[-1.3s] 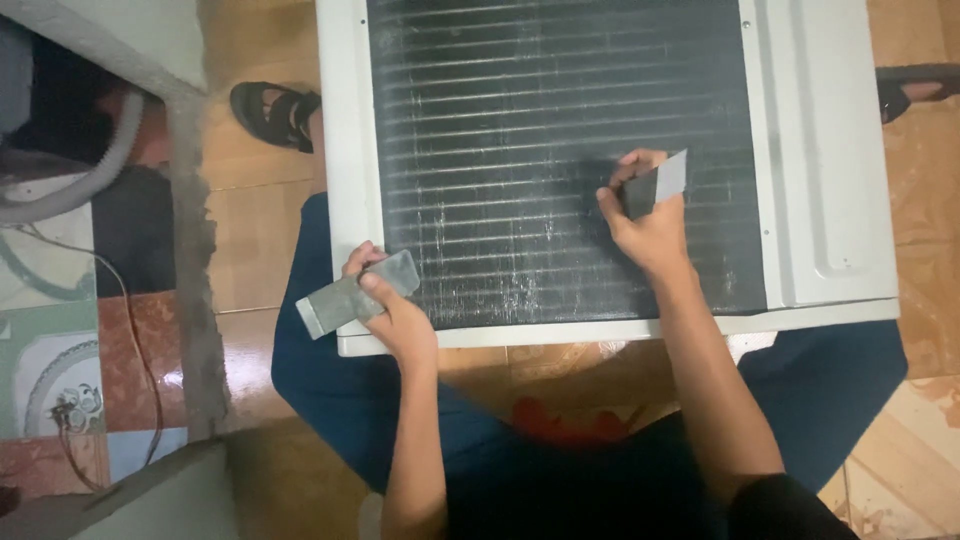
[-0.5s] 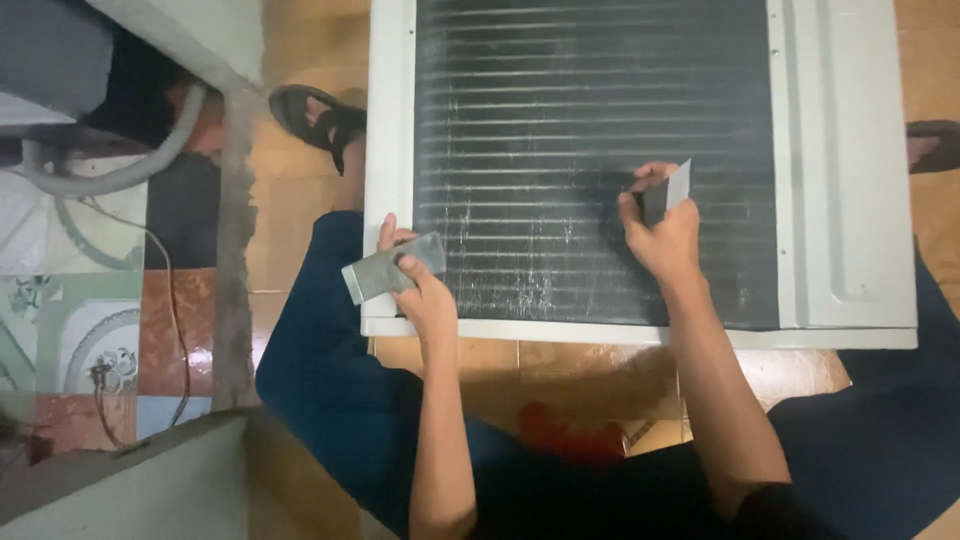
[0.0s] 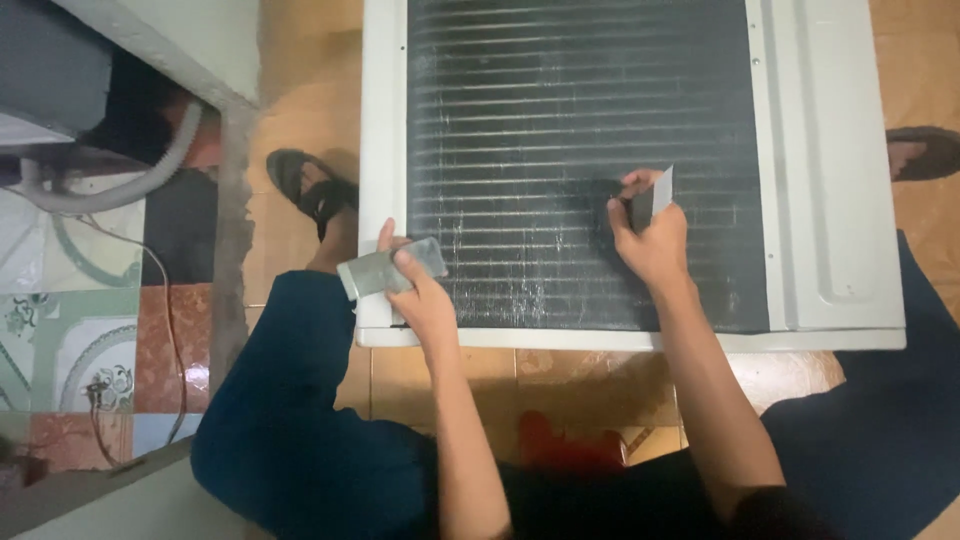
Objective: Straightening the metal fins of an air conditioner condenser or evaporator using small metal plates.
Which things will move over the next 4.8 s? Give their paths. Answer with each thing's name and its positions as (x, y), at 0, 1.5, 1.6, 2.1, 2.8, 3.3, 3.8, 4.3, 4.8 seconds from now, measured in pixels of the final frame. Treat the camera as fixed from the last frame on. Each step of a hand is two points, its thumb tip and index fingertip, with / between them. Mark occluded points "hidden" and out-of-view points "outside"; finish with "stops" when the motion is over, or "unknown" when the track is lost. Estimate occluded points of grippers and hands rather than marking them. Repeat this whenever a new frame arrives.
gray-green metal plate: (391, 267) (413, 234) (417, 233) (418, 236) (426, 240) (432, 243) (472, 246) (482, 243) (479, 241)
silver and dark metal plates: (651, 201) (660, 202) (659, 205) (666, 196) (661, 200) (662, 193) (686, 194) (676, 189) (667, 189)
left hand: (399, 249)/(388, 223) (423, 224)/(425, 199) (425, 225)/(430, 202) (424, 228)/(426, 202) (444, 227)/(429, 196) (454, 227)/(460, 214) (494, 230)/(507, 222) stops
right hand: (616, 205)/(626, 184) (621, 207)/(627, 188) (622, 206)/(628, 190) (627, 209)/(649, 174) (627, 208)/(637, 189) (629, 201)/(637, 188) (661, 190)/(647, 189) (648, 193)/(637, 198) (637, 193)/(631, 199)

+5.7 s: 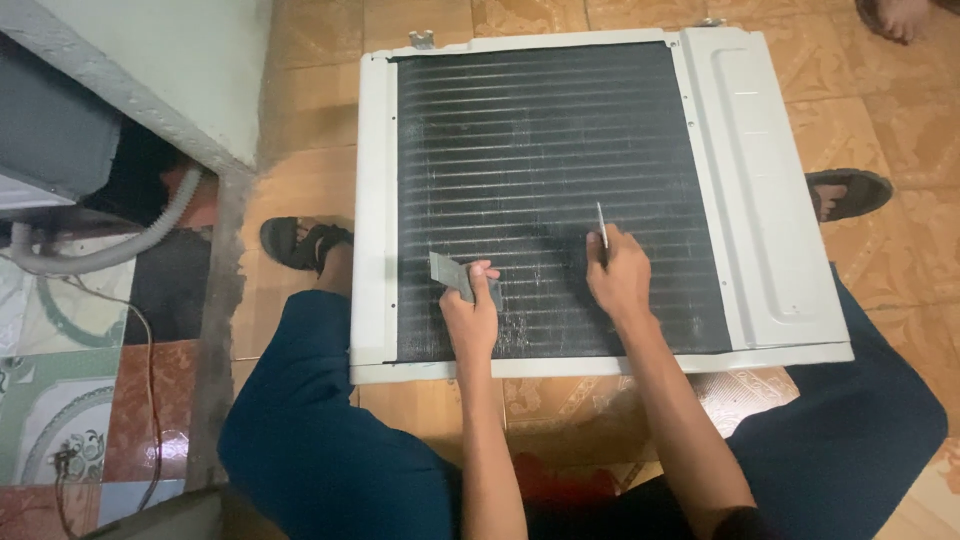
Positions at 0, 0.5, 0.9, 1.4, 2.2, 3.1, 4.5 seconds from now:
silver and dark metal plates: (603, 234) (621, 232) (618, 232) (611, 230) (606, 229) (618, 226) (660, 221)
right hand: (595, 235)/(595, 250) (606, 231)/(596, 256) (604, 234)/(596, 253) (594, 238)/(596, 247) (593, 240)/(591, 247) (605, 228)/(593, 250) (652, 214)/(619, 235)

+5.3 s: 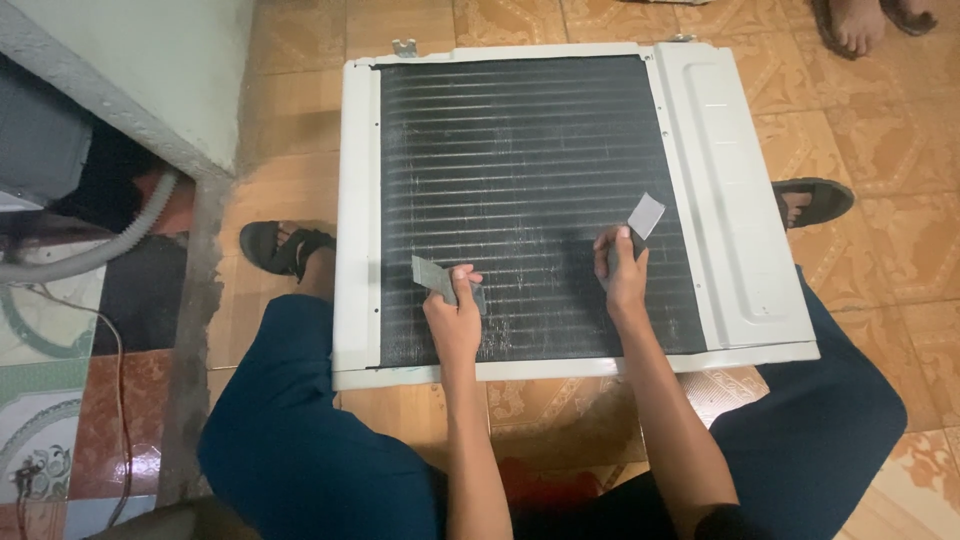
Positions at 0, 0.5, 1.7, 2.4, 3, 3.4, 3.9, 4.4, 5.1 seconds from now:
gray-green metal plate: (447, 283) (448, 285) (449, 282) (485, 225) (501, 195) stops
silver and dark metal plates: (638, 228) (634, 229) (625, 232) (621, 257) stops
left hand: (457, 271)/(477, 272) (457, 271)/(477, 273) (456, 270)/(479, 277) (515, 218)/(509, 220) (530, 192)/(522, 196) (526, 193)/(521, 204) (515, 184)/(521, 198) (515, 189)/(522, 200) (520, 191)/(522, 197)
right hand: (625, 225)/(597, 246) (620, 228)/(593, 250) (611, 232)/(588, 254) (595, 245)/(590, 248) stops

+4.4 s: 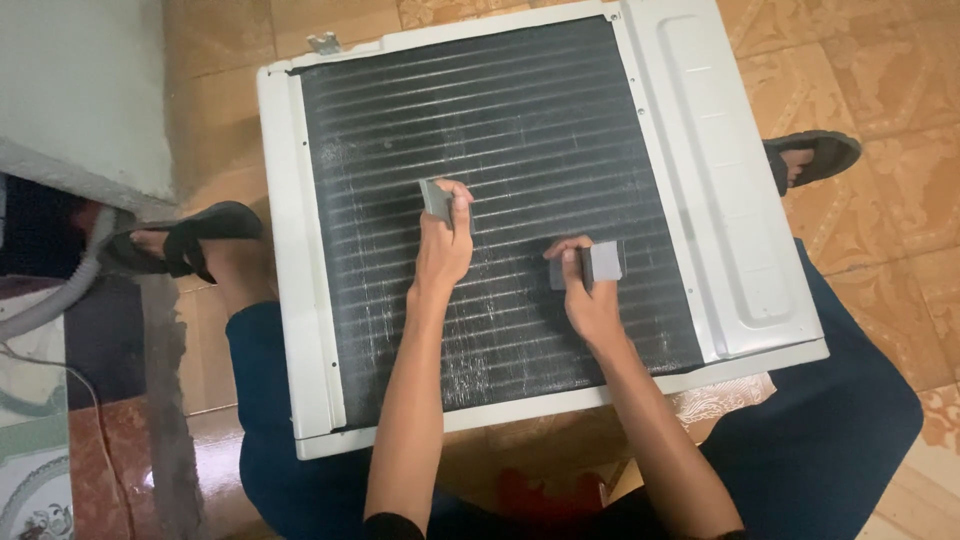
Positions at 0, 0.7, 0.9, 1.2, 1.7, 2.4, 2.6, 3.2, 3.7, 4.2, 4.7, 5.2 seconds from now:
gray-green metal plate: (442, 207) (445, 209) (444, 207) (444, 205) (443, 204) (456, 201) (466, 204) (462, 214) (442, 209) (467, 243) (466, 261) (475, 307)
left hand: (457, 194)/(470, 201) (463, 196)/(469, 199) (462, 198)/(469, 198) (463, 195)/(470, 199) (452, 200)/(467, 196) (473, 189)/(478, 198) (473, 192)/(477, 205) (468, 203)/(474, 219) (458, 206)/(471, 223) (470, 231)/(477, 239) (471, 252)/(482, 263) (483, 293)/(493, 305)

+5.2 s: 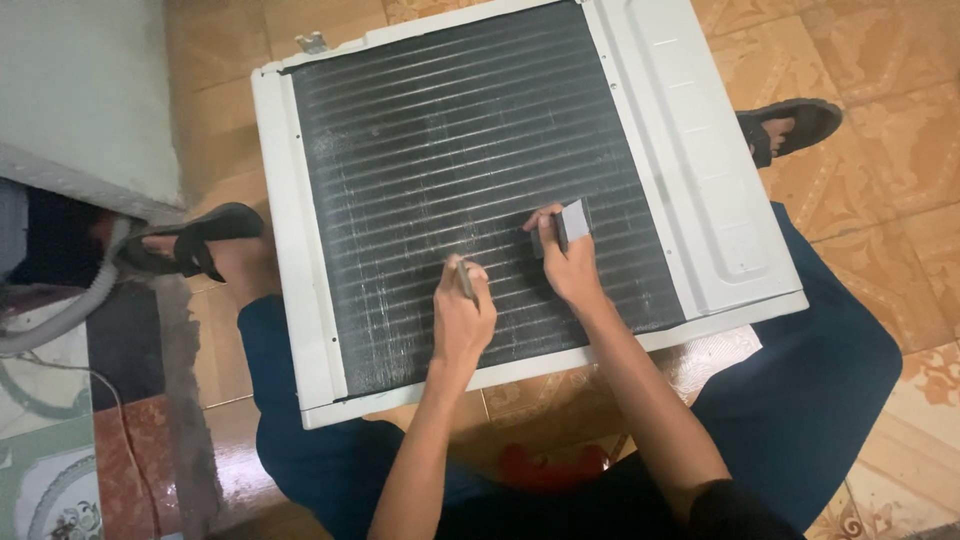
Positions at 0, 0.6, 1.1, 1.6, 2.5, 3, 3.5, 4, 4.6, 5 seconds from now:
gray-green metal plate: (466, 282) (469, 296) (477, 314) (475, 336) (366, 212) (365, 199) stops
left hand: (472, 267)/(484, 280) (473, 281)/(487, 294) (478, 297)/(493, 313) (480, 317)/(494, 335) (372, 195)/(393, 197) (371, 183)/(391, 189) (368, 185)/(388, 191) (369, 182)/(392, 202) stops

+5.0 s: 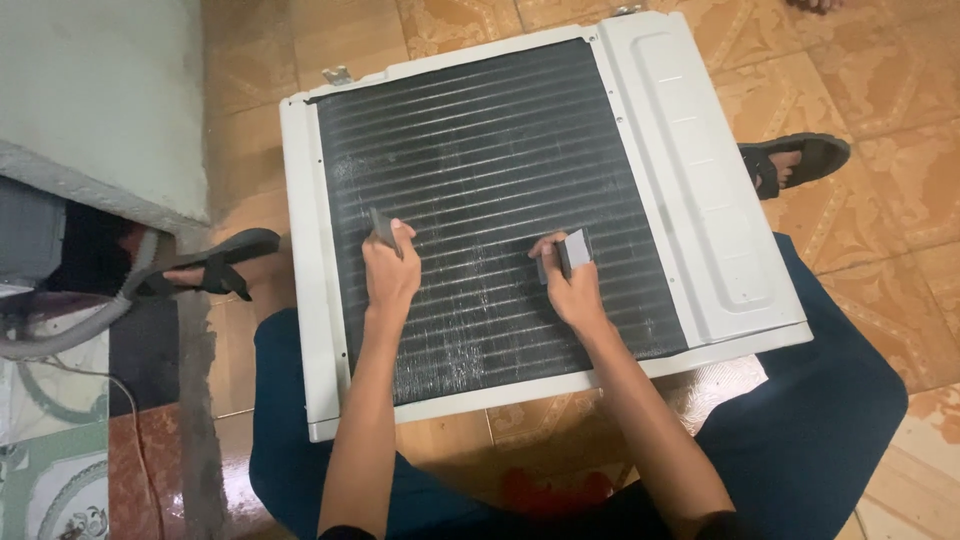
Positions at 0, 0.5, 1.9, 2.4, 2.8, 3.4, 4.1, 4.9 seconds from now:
gray-green metal plate: (386, 233) (387, 268) (389, 280) (391, 283) (389, 318) (366, 371) (378, 370) (413, 293)
silver and dark metal plates: (566, 255) (567, 256) (565, 258) (566, 257) (564, 260) (572, 260) (616, 213) (623, 231)
left hand: (391, 221)/(413, 240) (392, 256)/(419, 273) (394, 269)/(418, 283) (397, 268)/(420, 284) (392, 307)/(421, 317) (367, 353)/(401, 346) (405, 348)/(387, 329) (353, 290)/(419, 295)
right hand: (547, 246)/(534, 255) (547, 246)/(535, 256) (547, 250)/(533, 261) (547, 248)/(534, 259) (545, 250)/(533, 261) (543, 255)/(543, 253) (623, 192)/(604, 200) (648, 190)/(635, 240)

